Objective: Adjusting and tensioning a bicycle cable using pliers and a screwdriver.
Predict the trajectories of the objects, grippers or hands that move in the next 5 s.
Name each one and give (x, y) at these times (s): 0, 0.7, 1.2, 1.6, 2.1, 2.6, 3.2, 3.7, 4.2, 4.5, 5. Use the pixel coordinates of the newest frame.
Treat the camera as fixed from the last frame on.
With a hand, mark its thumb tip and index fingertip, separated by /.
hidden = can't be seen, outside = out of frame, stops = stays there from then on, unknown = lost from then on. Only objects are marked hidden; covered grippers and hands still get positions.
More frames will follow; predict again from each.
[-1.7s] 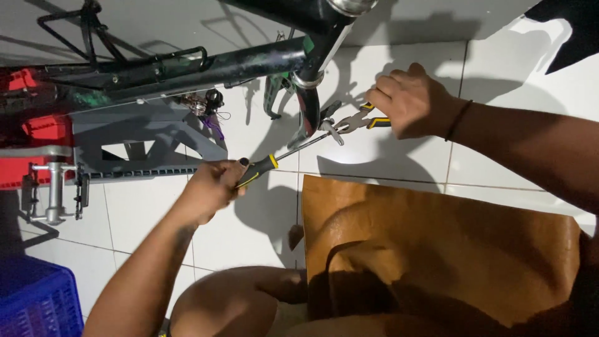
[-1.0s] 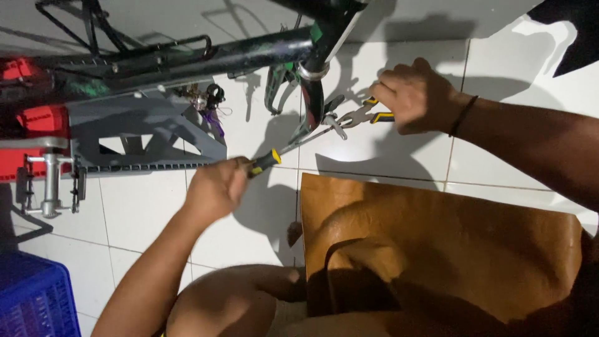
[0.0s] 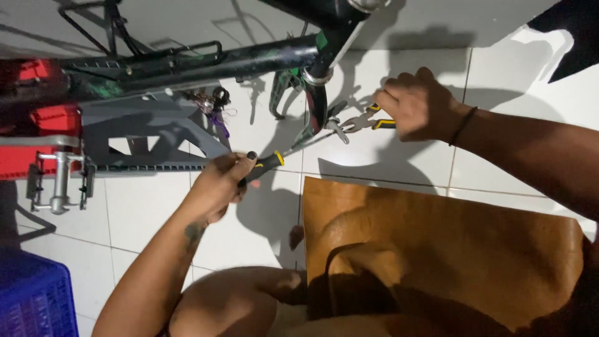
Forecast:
left hand: (256, 157)/(252, 171) (253, 160)/(251, 181) (264, 177)/(254, 159) (253, 157)/(252, 164) (260, 179)/(248, 160) (246, 160)/(246, 152) (251, 172)/(243, 161) (248, 180)/(245, 160) (239, 161)/(245, 172) (242, 179)/(231, 153) (248, 166)/(249, 171)

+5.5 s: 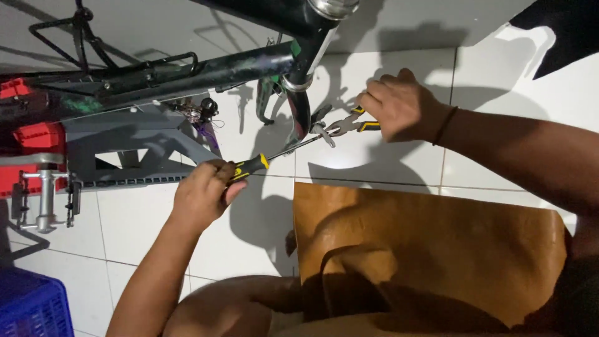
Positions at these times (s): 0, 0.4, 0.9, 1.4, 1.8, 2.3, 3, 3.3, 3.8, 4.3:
left hand: (245, 183)/(231, 170) (231, 162)/(235, 173) (241, 183)/(229, 159) (226, 166)/(228, 162) (237, 178)/(228, 153) (230, 175)/(226, 160) (228, 167)/(229, 183) (242, 193)/(226, 169) (231, 159)/(230, 169) (240, 185)/(230, 165)

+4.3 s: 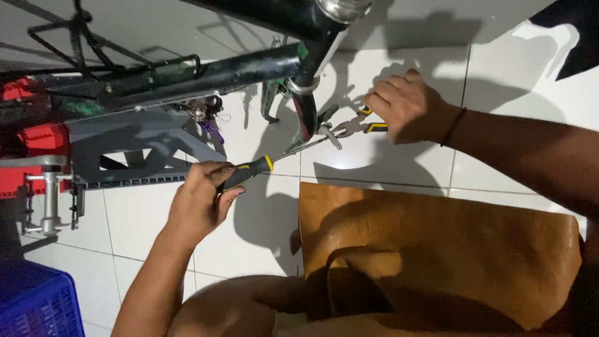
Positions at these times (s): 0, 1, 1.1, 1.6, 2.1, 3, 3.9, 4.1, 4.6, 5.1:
black and yellow screwdriver: (268, 163) (273, 165) (275, 170) (263, 159) (270, 167) (269, 164) (274, 174) (275, 177) (266, 165) (266, 171)
pliers with black and yellow handles: (364, 122) (380, 115) (385, 117) (384, 110) (375, 118) (361, 121) (362, 121) (363, 122) (362, 124) (359, 126)
left hand: (243, 189)/(234, 169) (253, 199)/(247, 178) (261, 200)/(248, 183) (240, 172)/(243, 170) (250, 198)/(237, 179) (240, 196)/(224, 168) (253, 208)/(241, 179) (262, 207)/(249, 189) (231, 164)/(233, 171) (251, 195)/(239, 174)
right hand: (379, 98)/(373, 101) (404, 112)/(399, 112) (414, 120)/(384, 100) (411, 124)/(384, 93) (404, 122)/(382, 101) (379, 96)/(371, 99) (385, 98)/(371, 96) (388, 101)/(374, 100) (389, 111)/(370, 102) (388, 111)/(371, 104)

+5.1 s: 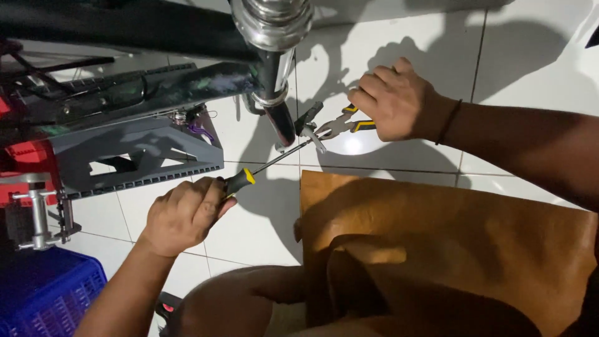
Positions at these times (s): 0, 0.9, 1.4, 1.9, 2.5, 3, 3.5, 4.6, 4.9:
black and yellow screwdriver: (249, 176) (245, 176) (250, 186) stops
left hand: (235, 201)/(219, 182) (213, 186)/(218, 179) (229, 217)/(219, 193) (240, 212)/(223, 192) (229, 192)/(231, 205) (239, 212)/(226, 192) (225, 192)/(231, 196) (244, 204)/(240, 192) (239, 193)/(242, 201)
right hand: (383, 102)/(363, 95) (386, 108)/(357, 106) (382, 109)/(354, 115) (375, 118)/(349, 113) (368, 99)/(359, 99) (368, 108)/(354, 106) (372, 94)/(367, 103) (372, 93)/(364, 98) (372, 92)/(364, 98)

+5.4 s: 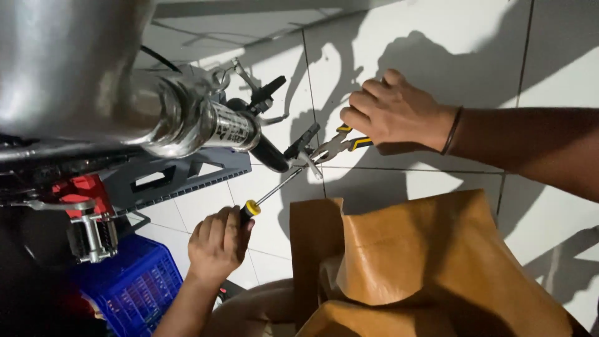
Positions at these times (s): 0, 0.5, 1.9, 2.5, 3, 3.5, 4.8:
black and yellow screwdriver: (253, 208) (254, 210) (369, 160) (372, 149) (430, 123) (393, 147) hidden
pliers with black and yellow handles: (346, 139) (347, 138) (424, 118) (434, 116) stops
left hand: (251, 225)/(235, 211) (244, 223)/(246, 213) (355, 174)/(358, 165) (375, 167)/(369, 160) (295, 176)/(308, 172) (310, 165)/(322, 176) (312, 167)/(315, 168)
right hand: (362, 102)/(361, 111) (368, 104)/(362, 110) (431, 110)/(431, 114) (390, 142)/(390, 131) (424, 145)/(421, 128) (409, 169)/(404, 149) (324, 155)/(321, 152)

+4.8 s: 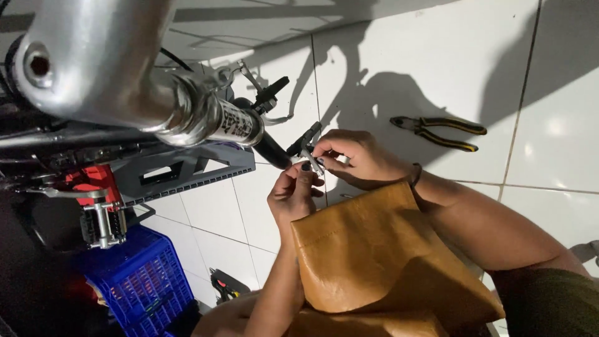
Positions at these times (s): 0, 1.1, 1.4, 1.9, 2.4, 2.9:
pliers with black and yellow handles: (433, 129) (432, 123) (426, 126) (415, 134) (345, 172) (340, 170)
left hand: (308, 166)/(311, 168) (304, 155)/(320, 149) (312, 146)/(330, 137) (314, 151)/(328, 154) (305, 160)/(314, 166) (300, 160)/(312, 168)
right hand: (320, 156)/(317, 153) (452, 135)/(455, 114) (449, 137)/(449, 118) (422, 159)/(426, 136) (355, 201)/(350, 169) (343, 200)/(338, 168)

